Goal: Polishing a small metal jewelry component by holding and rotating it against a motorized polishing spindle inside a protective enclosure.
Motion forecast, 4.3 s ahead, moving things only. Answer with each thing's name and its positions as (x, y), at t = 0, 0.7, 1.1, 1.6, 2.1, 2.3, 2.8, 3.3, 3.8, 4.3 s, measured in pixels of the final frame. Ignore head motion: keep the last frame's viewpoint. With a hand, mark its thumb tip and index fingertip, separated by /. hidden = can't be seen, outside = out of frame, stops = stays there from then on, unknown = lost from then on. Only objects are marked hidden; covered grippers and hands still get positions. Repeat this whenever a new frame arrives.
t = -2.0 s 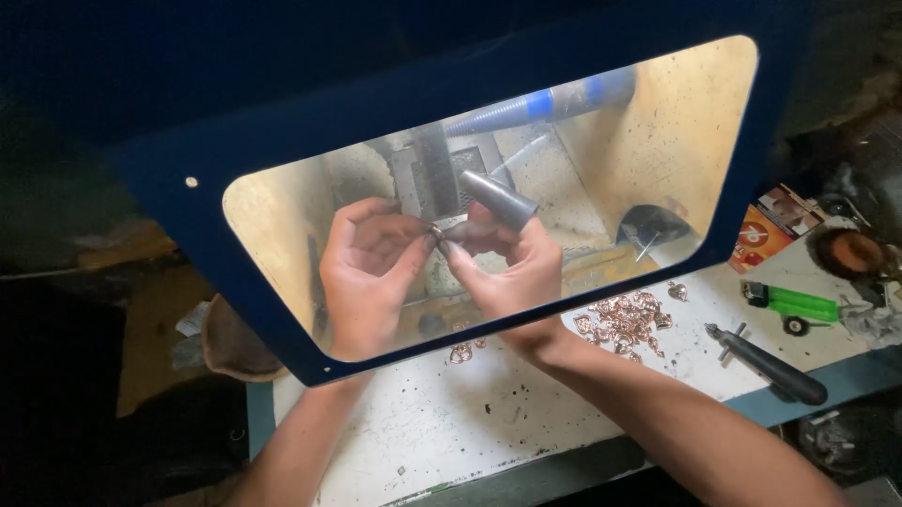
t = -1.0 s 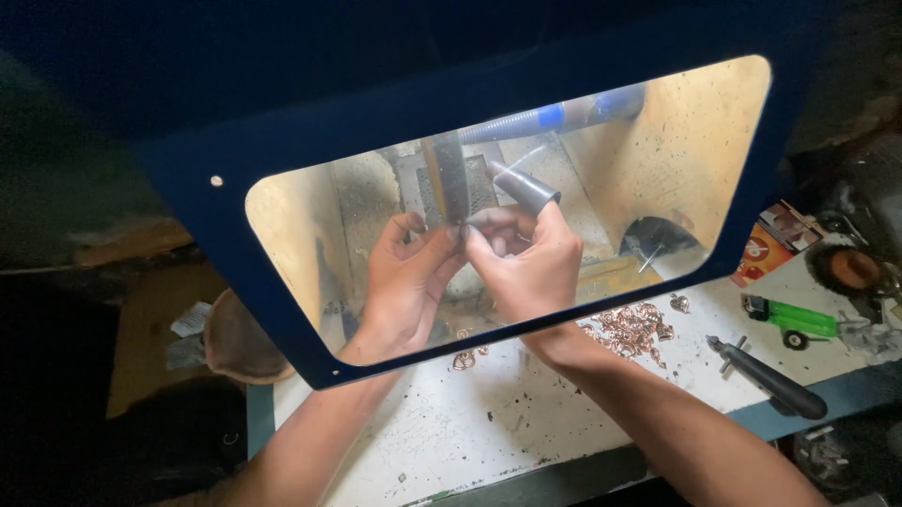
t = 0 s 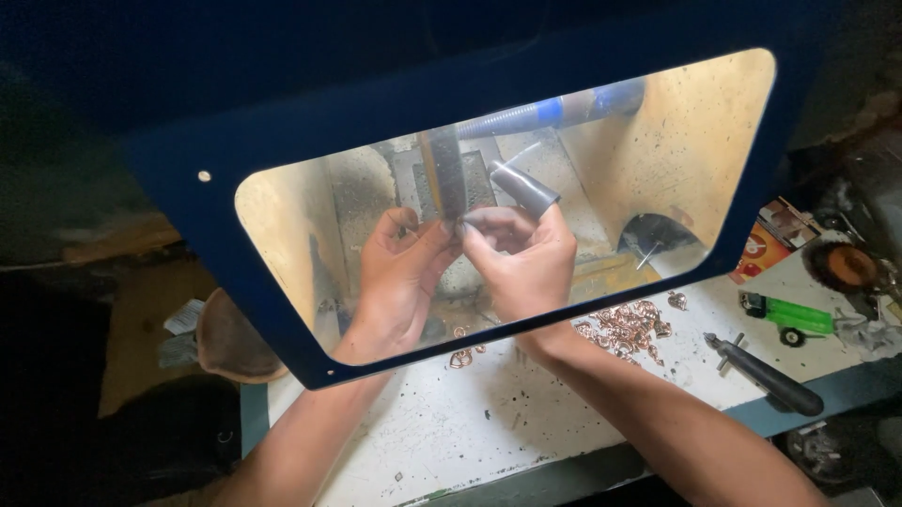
small copper jewelry component: (457, 225) (450, 234) (453, 241) (451, 228) (440, 219) (438, 218) (438, 232) (444, 229) (441, 219) (443, 232)
left hand: (455, 218)/(420, 218) (450, 243)/(405, 236) (451, 250)/(412, 232) (447, 239)/(413, 206) (440, 223)/(420, 197) (439, 223)/(421, 197) (443, 244)/(432, 222) (441, 233)/(444, 227) (432, 224)/(436, 224) (432, 240)/(437, 235)
right hand: (455, 227)/(483, 196) (456, 251)/(492, 184) (454, 252)/(487, 190) (457, 236)/(488, 184) (443, 222)/(473, 191) (444, 220)/(472, 191) (439, 241)/(479, 182) (444, 236)/(469, 192) (443, 218)/(456, 194) (464, 235)/(462, 220)

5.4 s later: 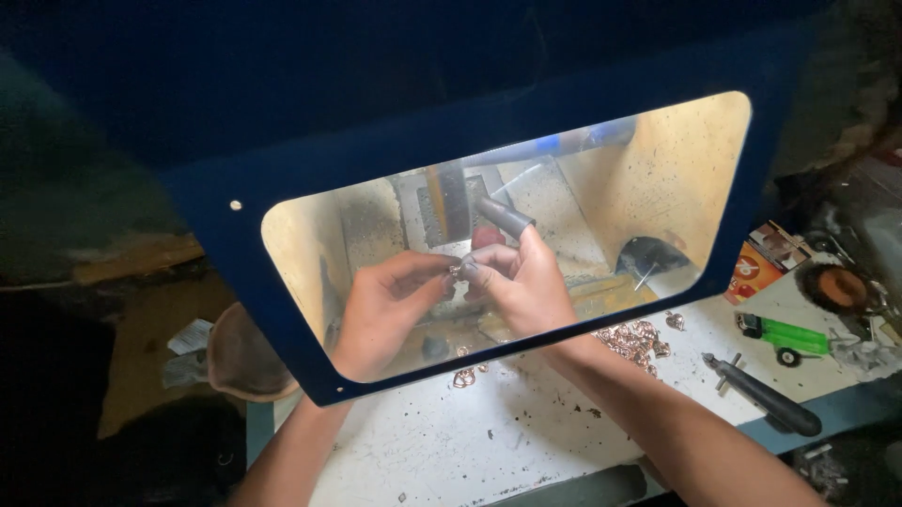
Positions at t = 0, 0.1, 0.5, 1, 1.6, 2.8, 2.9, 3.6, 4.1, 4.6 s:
small copper jewelry component: (459, 268) (459, 267) (447, 262) (449, 256) (443, 247) (450, 266) (450, 265) (449, 245) (447, 243) (450, 263)
left hand: (453, 275)/(457, 256) (452, 271)/(458, 253) (437, 261)/(443, 250) (431, 260)/(434, 246) (437, 236)/(439, 230) (437, 270)/(438, 262) (438, 268)/(439, 261) (436, 242)/(440, 238) (433, 242)/(437, 237) (443, 271)/(437, 264)
right hand: (459, 269)/(481, 204) (459, 268)/(481, 204) (447, 268)/(442, 252) (451, 266)/(444, 265) (450, 243)/(463, 252) (451, 279)/(449, 281) (456, 272)/(450, 276) (457, 242)/(465, 258) (451, 238)/(461, 253) (459, 261)/(459, 277)

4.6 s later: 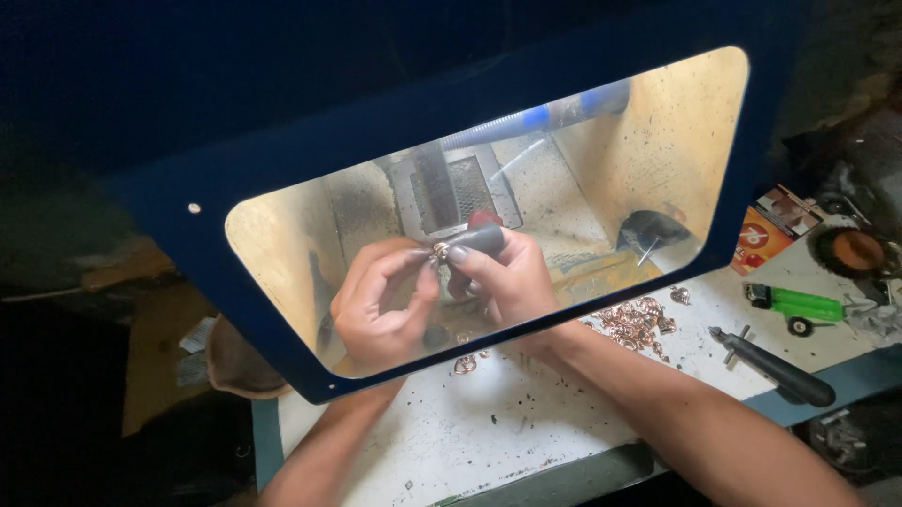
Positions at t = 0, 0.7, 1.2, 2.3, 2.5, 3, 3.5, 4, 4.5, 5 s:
small copper jewelry component: (440, 252) (447, 247) (451, 233) (441, 239) (442, 253) (448, 240) (446, 228) (441, 223) (434, 233) (443, 252)
left hand: (432, 262)/(425, 254) (439, 253)/(440, 251) (440, 237)/(434, 225) (431, 245)/(432, 245) (434, 257)/(435, 257) (444, 248)/(443, 248) (435, 229)/(432, 221) (430, 232)/(427, 224) (422, 240)/(420, 239) (435, 253)/(436, 255)
right hand: (449, 250)/(450, 265) (453, 243)/(450, 261) (452, 223)/(455, 238) (446, 233)/(447, 247) (451, 246)/(449, 275) (458, 238)/(455, 261) (459, 225)/(451, 236) (454, 227)/(446, 238) (449, 244)/(437, 244) (448, 257)/(439, 258)

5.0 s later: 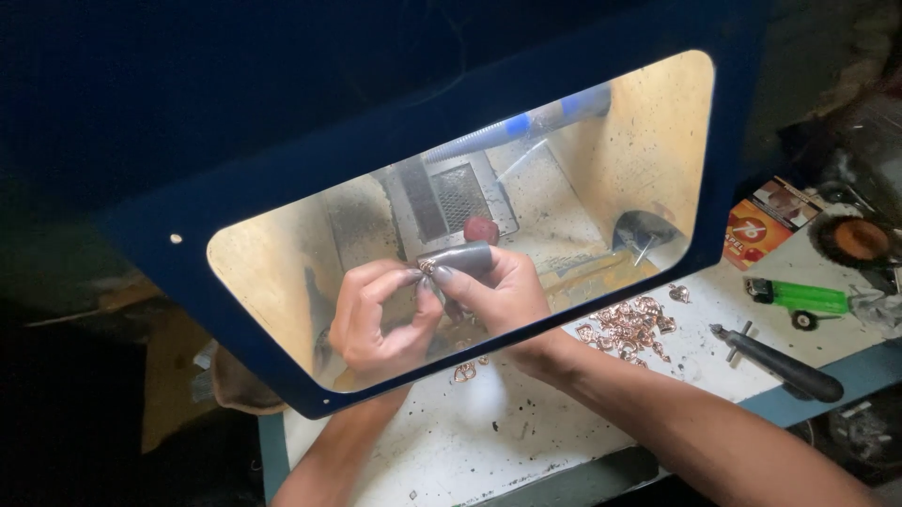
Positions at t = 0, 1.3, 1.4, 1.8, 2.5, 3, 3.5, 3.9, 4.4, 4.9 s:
small copper jewelry component: (427, 266) (421, 233) (421, 234) (418, 235) (425, 274) (423, 272) (419, 253) (412, 257) (420, 282) (425, 278)
left hand: (417, 268)/(417, 271) (409, 241)/(408, 234) (410, 240)/(407, 234) (407, 244)/(404, 238) (409, 279)/(410, 273) (411, 277)/(409, 270) (415, 259)/(411, 249) (405, 261)/(403, 250) (404, 284)/(404, 274) (412, 279)/(418, 270)
right hand: (433, 270)/(426, 271) (437, 240)/(430, 243) (437, 241)/(430, 244) (435, 241)/(430, 250) (427, 284)/(425, 280) (429, 278)/(429, 277) (421, 248)/(435, 257) (404, 247)/(424, 255) (420, 291)/(426, 295) (425, 285)/(429, 290)

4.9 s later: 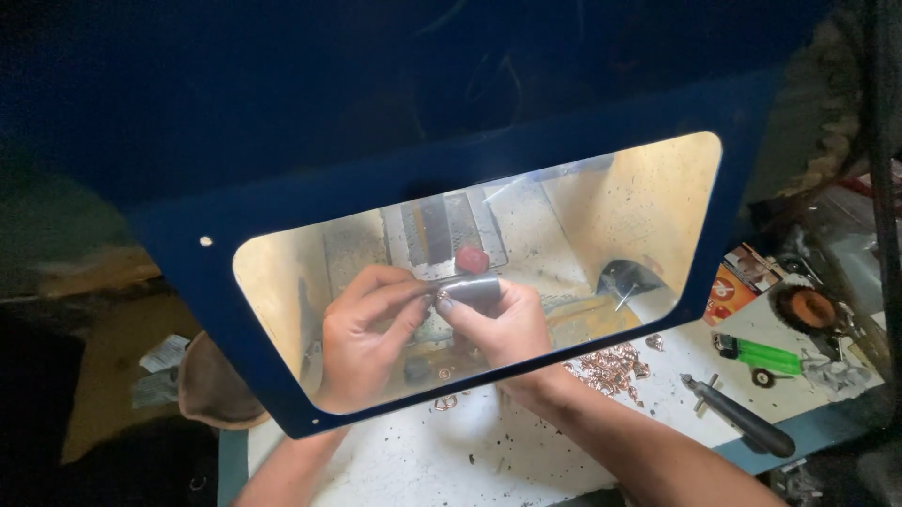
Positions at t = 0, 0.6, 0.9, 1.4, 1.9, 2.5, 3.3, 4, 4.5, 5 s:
small copper jewelry component: (435, 294) (433, 275) (427, 272) (434, 270) (419, 271) (425, 294) (428, 296) (432, 279) (423, 272) (427, 272)
left hand: (425, 294)/(432, 286) (426, 290)/(429, 274) (422, 275)/(430, 266) (428, 273)/(438, 270) (411, 275)/(419, 264) (420, 301)/(417, 277) (420, 291)/(424, 292) (425, 286)/(428, 271) (417, 276)/(424, 267) (419, 277)/(426, 269)
right hand: (434, 302)/(435, 307) (431, 283)/(431, 299) (417, 272)/(426, 291) (429, 269)/(428, 279) (406, 265)/(415, 281) (418, 301)/(420, 298) (434, 299)/(440, 294) (440, 281)/(444, 292) (423, 267)/(433, 286) (428, 270)/(438, 289)

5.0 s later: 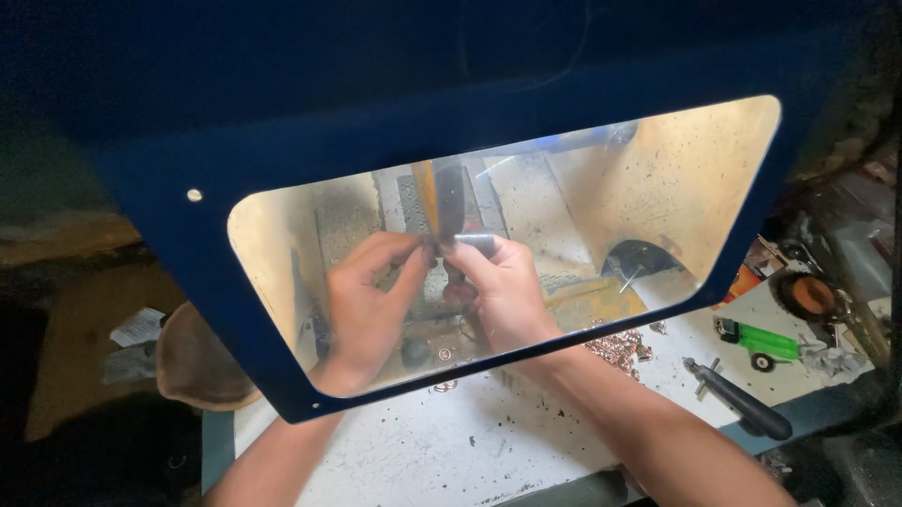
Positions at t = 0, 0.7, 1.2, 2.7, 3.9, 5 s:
small copper jewelry component: hidden hidden (602, 339) (453, 288) (397, 233) (399, 234)
dark green polishing compound lump: (416, 352) (416, 352) (416, 352) hidden (437, 255) (453, 248)
left hand: (427, 249)/(436, 242) (416, 246)/(430, 253) (405, 240)/(429, 262) (453, 294)/(452, 269) (391, 239)/(395, 226) (400, 237)/(400, 225)
right hand: (437, 243)/(447, 264) (443, 255)/(443, 263) (606, 356)/(617, 369) (456, 293)/(467, 226) (443, 265)/(466, 224) (448, 256)/(475, 214)

